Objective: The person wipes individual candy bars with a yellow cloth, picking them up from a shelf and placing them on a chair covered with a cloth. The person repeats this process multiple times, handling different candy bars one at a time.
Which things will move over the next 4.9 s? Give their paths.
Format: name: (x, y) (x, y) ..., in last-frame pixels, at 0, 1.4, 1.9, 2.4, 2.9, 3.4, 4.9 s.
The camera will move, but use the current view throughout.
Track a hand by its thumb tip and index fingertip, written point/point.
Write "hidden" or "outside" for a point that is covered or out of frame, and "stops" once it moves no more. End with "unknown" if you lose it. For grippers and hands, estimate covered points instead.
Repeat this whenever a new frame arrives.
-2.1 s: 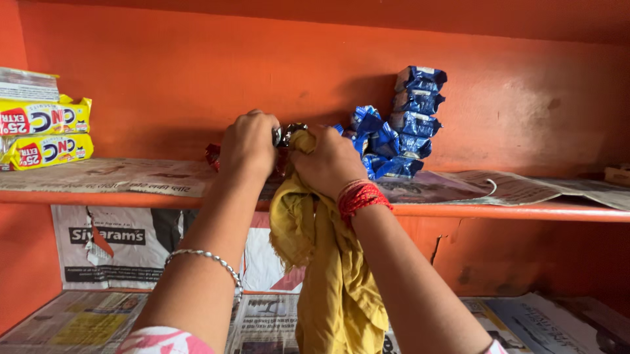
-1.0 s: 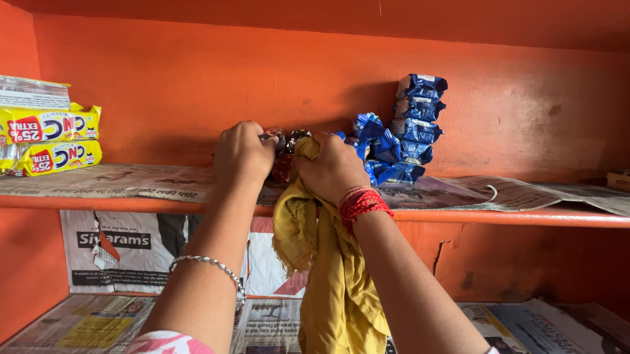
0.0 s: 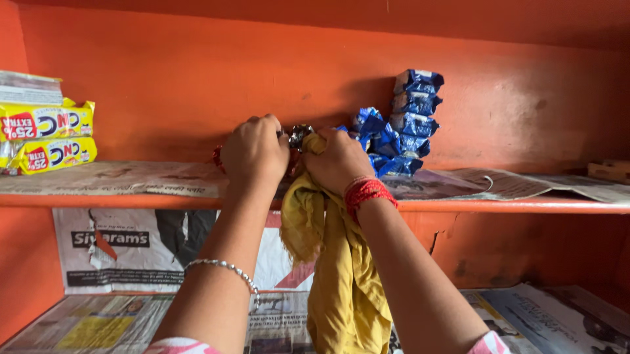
yellow cloth: (340, 261) outside outside outside outside outside outside
dark brown snack packet: (282, 136) (272, 156) stops
left hand: (284, 136)/(276, 132) (471, 230)/(475, 200) outside outside outside outside outside
right hand: (305, 154)/(315, 132) (491, 224)/(497, 193) outside outside outside outside outside

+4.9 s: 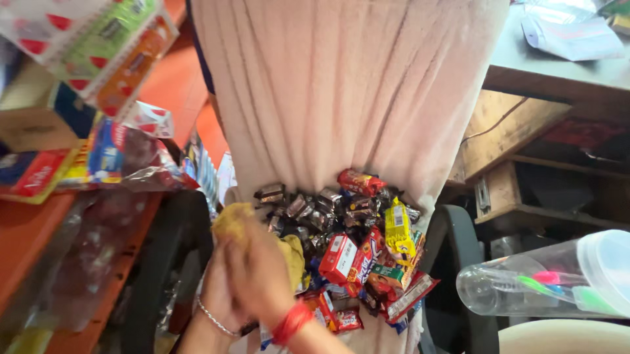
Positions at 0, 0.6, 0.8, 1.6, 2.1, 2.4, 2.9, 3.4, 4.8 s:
yellow cloth: (276, 254) (206, 256) (171, 291) hidden hidden hidden hidden hidden hidden
dark brown snack packet: hidden (191, 243) (147, 231) hidden hidden hidden hidden hidden hidden
left hand: (228, 233)/(255, 224) (171, 227)/(214, 223) (106, 213)/(160, 199) unknown
right hand: (228, 236)/(234, 213) (204, 255)/(208, 224) (174, 274)/(176, 222) unknown

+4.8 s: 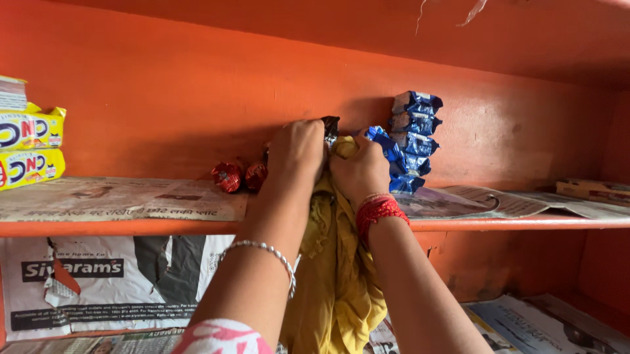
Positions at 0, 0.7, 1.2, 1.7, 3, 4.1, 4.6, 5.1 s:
yellow cloth: (335, 270) (331, 251) (330, 238) (354, 254) outside outside outside outside
left hand: (306, 135)/(312, 136) (306, 155)/(309, 158) (309, 159)/(313, 169) (330, 150)/(338, 133) outside outside outside outside
right hand: (332, 154)/(348, 141) (334, 166)/(344, 152) (333, 165)/(342, 155) (353, 169)/(358, 143) outside outside outside outside

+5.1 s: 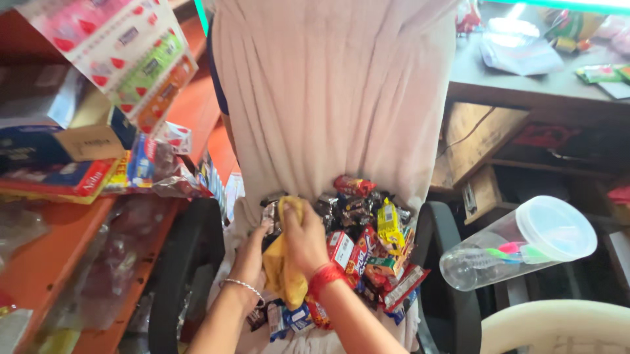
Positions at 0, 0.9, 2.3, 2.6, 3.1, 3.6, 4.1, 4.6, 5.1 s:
yellow cloth: (283, 258) (268, 262) (252, 274) (242, 296) outside hidden hidden hidden hidden
dark brown snack packet: (272, 215) (259, 218) (234, 201) (208, 216) (13, 264) hidden hidden hidden hidden
left hand: (266, 221)/(280, 219) (240, 214)/(266, 211) (209, 204)/(248, 199) (172, 214)/(220, 208) outside/(17, 240) unknown
right hand: (287, 206)/(287, 200) (272, 202)/(271, 196) (238, 222)/(251, 199) (224, 219)/(229, 199) outside unknown

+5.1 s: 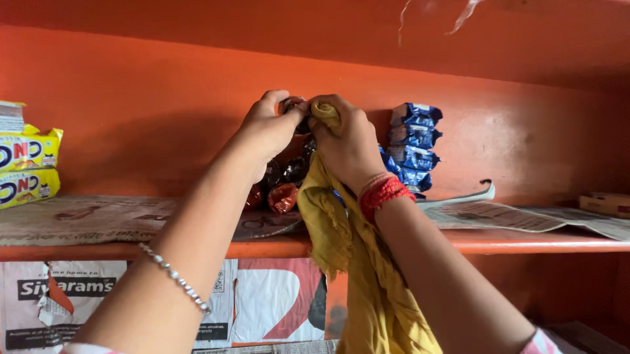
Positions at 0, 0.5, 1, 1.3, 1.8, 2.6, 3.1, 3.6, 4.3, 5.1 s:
yellow cloth: (359, 261) (354, 250) (353, 257) (349, 244) (349, 244) (351, 247) (354, 248) (354, 250) (353, 252) (386, 308)
dark brown snack packet: (295, 113) (276, 135) (281, 138) (281, 139) (284, 142) (288, 141) (288, 140) (291, 140) (282, 132) (282, 145)
left hand: (302, 109)/(287, 101) (276, 131)/(261, 135) (275, 154)/(259, 124) (287, 147)/(263, 133) (267, 146)/(263, 128) (282, 155)/(274, 139) (285, 162)/(275, 142) (289, 161)/(286, 141) (291, 164)/(294, 142) (334, 182)/(336, 155)
right hand: (311, 123)/(315, 104) (311, 146)/(316, 127) (308, 151)/(315, 133) (303, 157)/(310, 135) (305, 161)/(312, 137) (308, 160)/(313, 135) (307, 160)/(314, 136) (308, 159)/(313, 136) (311, 162)/(315, 136) (346, 179)/(347, 145)

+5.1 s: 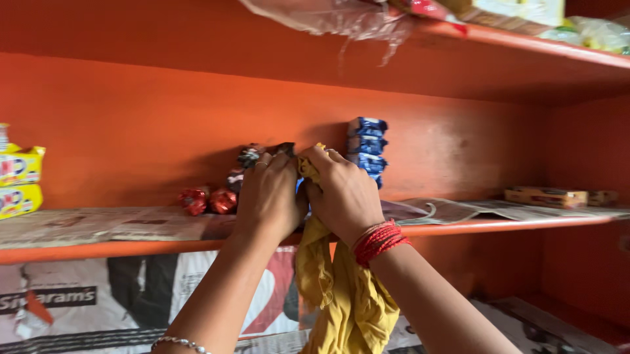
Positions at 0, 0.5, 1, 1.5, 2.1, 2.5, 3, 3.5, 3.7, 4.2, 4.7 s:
yellow cloth: (343, 285) (508, 302) outside outside outside outside outside outside outside outside outside
left hand: (298, 187)/(299, 163) (441, 199)/(438, 184) outside outside outside outside outside outside outside outside outside
right hand: (307, 183)/(307, 155) (463, 195)/(459, 170) outside outside outside outside outside outside outside outside outside

